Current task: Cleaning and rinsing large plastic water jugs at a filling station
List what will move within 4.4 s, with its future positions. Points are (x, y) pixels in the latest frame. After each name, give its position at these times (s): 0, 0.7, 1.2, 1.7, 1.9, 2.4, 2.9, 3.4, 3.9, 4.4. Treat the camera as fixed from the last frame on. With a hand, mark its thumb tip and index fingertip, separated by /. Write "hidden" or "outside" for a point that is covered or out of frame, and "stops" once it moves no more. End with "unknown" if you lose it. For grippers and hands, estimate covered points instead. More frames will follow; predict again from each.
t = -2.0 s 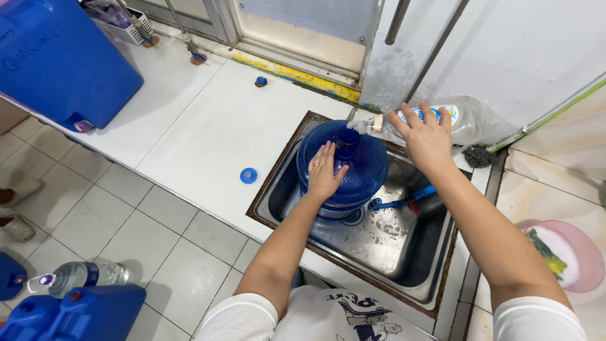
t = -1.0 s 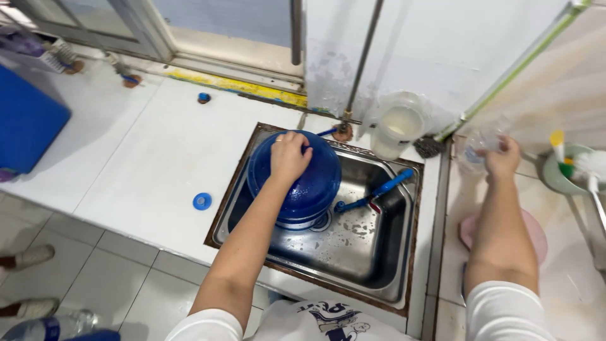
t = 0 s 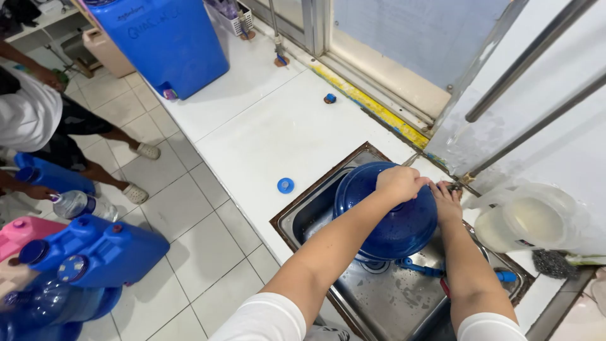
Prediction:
large blue round water jug: (386, 212) (387, 217) (396, 221) (390, 219) (391, 212) (381, 201) (399, 216) stops
blue tap valve lever: (437, 186) (445, 192) (452, 196) (452, 196) (452, 196) (453, 193) (455, 189) (456, 186) (457, 192) (451, 194)
left hand: (427, 179)/(417, 188) (422, 185)/(423, 183) (423, 213)/(431, 194) (425, 206)/(409, 179) (431, 202)/(407, 176) (396, 158)/(370, 140) (422, 215)/(410, 185) (423, 218)/(409, 191) (420, 217)/(407, 191) (417, 216)/(404, 192)
right hand: (431, 202)/(424, 187) (436, 204)/(430, 189) (406, 166)/(406, 167) (419, 172)/(417, 180) (417, 168)/(413, 176) (417, 168)/(415, 168) (417, 166)/(409, 161) (446, 197)/(446, 182) (439, 197)/(453, 190) (439, 198)/(445, 188)

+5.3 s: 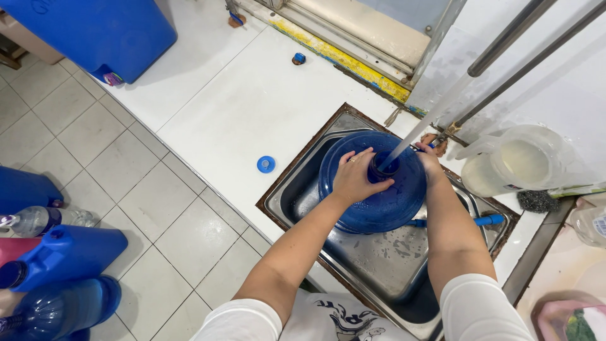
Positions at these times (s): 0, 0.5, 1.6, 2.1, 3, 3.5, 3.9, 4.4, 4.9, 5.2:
large blue round water jug: (372, 182) (373, 183) (365, 180) (324, 57) (259, 51) (255, 55) stops
large blue round water jug: hidden hidden hidden hidden (354, 198) (359, 205) (371, 190) (361, 192) (357, 189) (362, 191)
blue plastic cap opener: hidden hidden outside outside outside outside outside outside (392, 175) (379, 190)
left hand: (393, 182)/(377, 158) (394, 184)/(378, 160) (377, 176)/(378, 144) (286, 15)/outside outside (394, 195)/(399, 159) (400, 178)/(386, 152) (392, 185)/(380, 155) (382, 184)/(377, 153) (384, 186)/(378, 157)

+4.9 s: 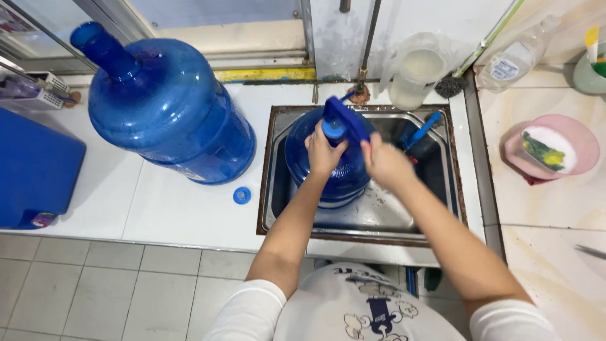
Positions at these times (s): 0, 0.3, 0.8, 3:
large blue round water jug: (329, 159) (334, 159) (334, 161) outside
blue plastic cap opener: (347, 121) (346, 138) (380, 124) (583, 237)
left hand: (345, 142)/(325, 122) (348, 143)/(328, 125) (351, 141)/(324, 119) (504, 264)/(520, 237)
right hand: (361, 145)/(370, 146) (358, 158)/(362, 152) (394, 152)/(393, 147) (582, 281)/outside

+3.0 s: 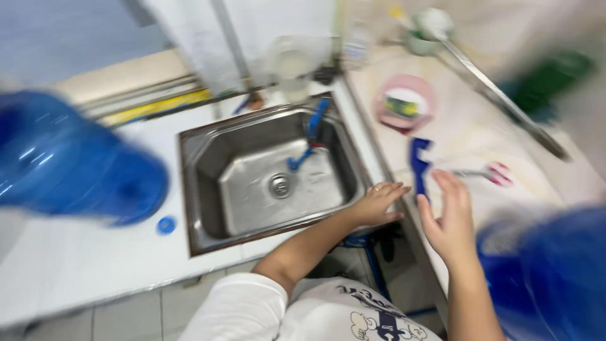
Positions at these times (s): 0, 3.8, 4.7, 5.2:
large blue round water jug: (71, 161) (240, 161) stops
long metal-handled bottle brush: (490, 87) (267, 21) (275, 16) (243, 37)
left hand: (399, 212)/(404, 185) (227, 95)/(228, 95) (222, 96)/(227, 95) (231, 120)/(224, 102)

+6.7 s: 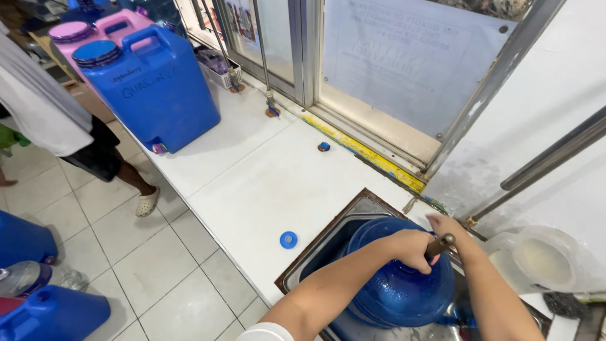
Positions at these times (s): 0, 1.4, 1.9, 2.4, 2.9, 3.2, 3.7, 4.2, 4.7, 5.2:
large blue round water jug: (400, 275) (407, 271) (409, 281) (407, 278) (406, 273) (425, 277) (375, 180) (353, 179) (352, 177) (366, 180)
long metal-handled bottle brush: (439, 245) (432, 235) (428, 252) (423, 254) (426, 243) (534, 324) (419, 303) (382, 284) (374, 279) (387, 281)
left hand: (429, 271)/(432, 265) (448, 250)/(436, 225) (445, 282)/(435, 252) (440, 282)/(425, 255) (438, 268)/(431, 248) (495, 335)/(507, 301) (390, 264)/(414, 265) (361, 239)/(385, 249) (364, 231)/(384, 236) (385, 235)/(396, 241)
right hand: (427, 216)/(423, 216) (450, 228)/(442, 224) (429, 234)/(419, 230) (442, 227)/(441, 224) (454, 289)/(464, 286) (476, 333)/(495, 328) (430, 279)/(399, 284) (381, 289)/(379, 299) (381, 278)/(369, 284) (393, 280)/(380, 293)

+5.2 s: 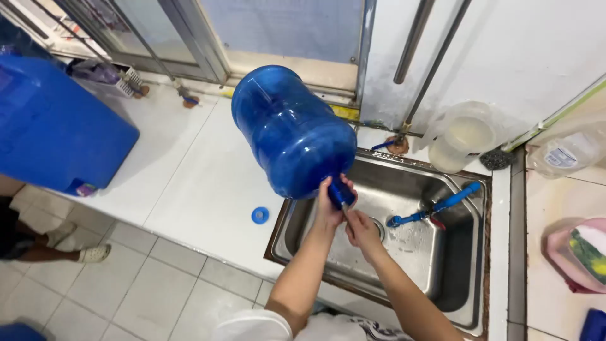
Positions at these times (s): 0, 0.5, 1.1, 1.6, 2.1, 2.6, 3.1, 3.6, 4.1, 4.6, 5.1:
large blue round water jug: (294, 133) (291, 137) (281, 139) (284, 137) (287, 134) (291, 135) (306, 134) (311, 132) (313, 141) (323, 139) (314, 137)
long metal-handled bottle brush: (347, 212) (349, 215) (339, 216) (331, 217) (337, 211) (382, 260) (384, 262) (377, 247) (371, 230) (374, 228) (385, 241)
left hand: (331, 174)/(342, 175) (339, 186)/(344, 190) (322, 185)/(330, 192) (302, 182)/(321, 181) (319, 179)/(332, 177) (317, 193)/(336, 188) (337, 197)/(344, 197) (348, 198)/(341, 198) (367, 203)/(358, 205) stops
right hand: (350, 209)/(345, 225) (347, 212)/(344, 224) (335, 217)/(341, 228) (333, 220)/(332, 231) (334, 211)/(332, 222) (443, 305)/(441, 322) (434, 315)/(431, 330) (403, 283)/(399, 277) (373, 230)/(374, 239) (373, 231)/(380, 237) (401, 262)/(399, 262)

